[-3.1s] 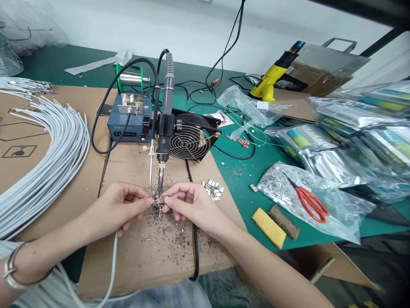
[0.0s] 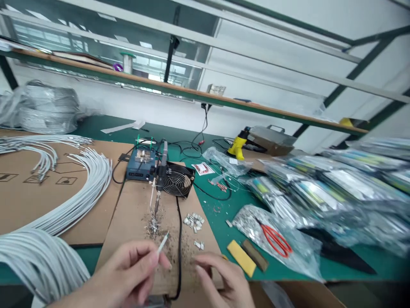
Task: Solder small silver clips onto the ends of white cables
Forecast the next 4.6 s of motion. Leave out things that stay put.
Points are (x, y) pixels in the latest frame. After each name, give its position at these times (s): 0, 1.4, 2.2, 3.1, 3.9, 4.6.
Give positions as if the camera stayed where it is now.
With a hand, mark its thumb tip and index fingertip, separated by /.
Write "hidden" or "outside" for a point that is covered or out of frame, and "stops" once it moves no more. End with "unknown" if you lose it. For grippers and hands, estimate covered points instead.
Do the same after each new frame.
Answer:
white cable: (161, 246) (151, 286) (154, 284) (155, 269) (160, 277) (155, 278)
left hand: (162, 244)/(162, 268) (158, 281)/(151, 305) (159, 283)/(150, 306) (155, 277)/(159, 284) (157, 280)/(157, 285) (166, 273)/(154, 286)
right hand: (192, 266)/(184, 261) (160, 281)/(157, 283) (157, 280)/(152, 284) (161, 272)/(160, 278) (170, 258)/(177, 273) (156, 271)/(161, 288)

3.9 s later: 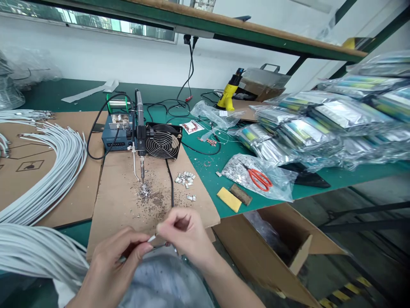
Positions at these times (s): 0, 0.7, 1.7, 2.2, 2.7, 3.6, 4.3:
white cable: (152, 239) (147, 242) hidden hidden (124, 205) (111, 217) (112, 217)
right hand: (159, 221)/(170, 230) (147, 236)/(154, 248) (186, 166)/(184, 162) (195, 136)/(198, 133) (197, 143)/(197, 145) (143, 180)/(147, 184) (145, 181)/(149, 182)

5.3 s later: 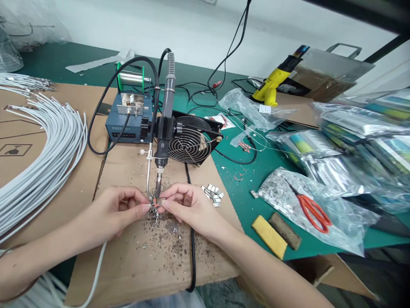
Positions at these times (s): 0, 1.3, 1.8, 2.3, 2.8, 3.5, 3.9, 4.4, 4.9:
left hand: (154, 206)/(146, 213) (154, 204)/(146, 215) (154, 205)/(146, 216) (156, 208)/(149, 218) (157, 211)/(151, 223) (153, 207)/(152, 217) stops
right hand: (157, 205)/(160, 200) (156, 208)/(160, 202) (159, 207)/(161, 202) (156, 209)/(159, 206) (159, 213)/(156, 212) (158, 207)/(159, 205) (156, 207)/(157, 205) (159, 208)/(160, 205) (155, 211)/(160, 204)

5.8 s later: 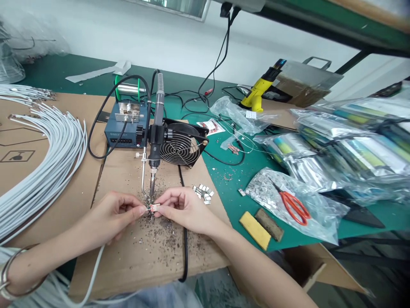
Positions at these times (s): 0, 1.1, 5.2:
white cable: (100, 256) outside hidden
small silver clip: (155, 207) outside hidden
left hand: (152, 210)/(146, 220) outside outside
right hand: (149, 213)/(155, 209) outside outside/(175, 302)

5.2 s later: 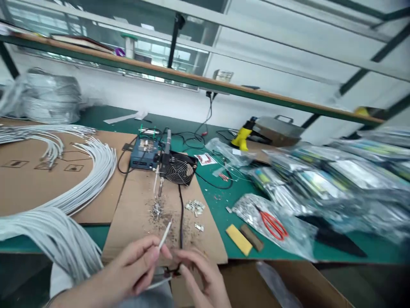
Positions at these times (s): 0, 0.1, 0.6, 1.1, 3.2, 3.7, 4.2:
white cable: (163, 239) (162, 255) (167, 268) (170, 261) hidden hidden (141, 221)
left hand: (164, 247)/(166, 266) (161, 262)/(163, 280) (172, 267)/(162, 285) (176, 264)/(164, 283) unknown
right hand: (180, 267)/(173, 255) (174, 264)/(170, 253) (170, 267)/(171, 271) (171, 260)/(174, 272) (204, 203)/(202, 202) (221, 176)/(227, 178) (217, 170)/(220, 176)

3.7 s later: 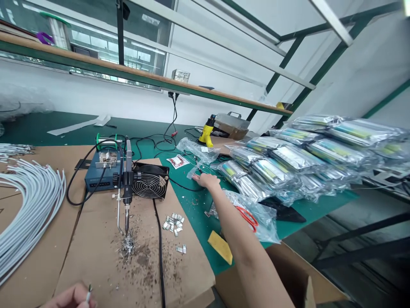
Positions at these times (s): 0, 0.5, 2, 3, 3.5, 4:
white cable: hidden (102, 281) (83, 293) (84, 294) stops
right hand: (195, 177)/(201, 178) (191, 174)/(194, 180) (129, 234)/(133, 234) stops

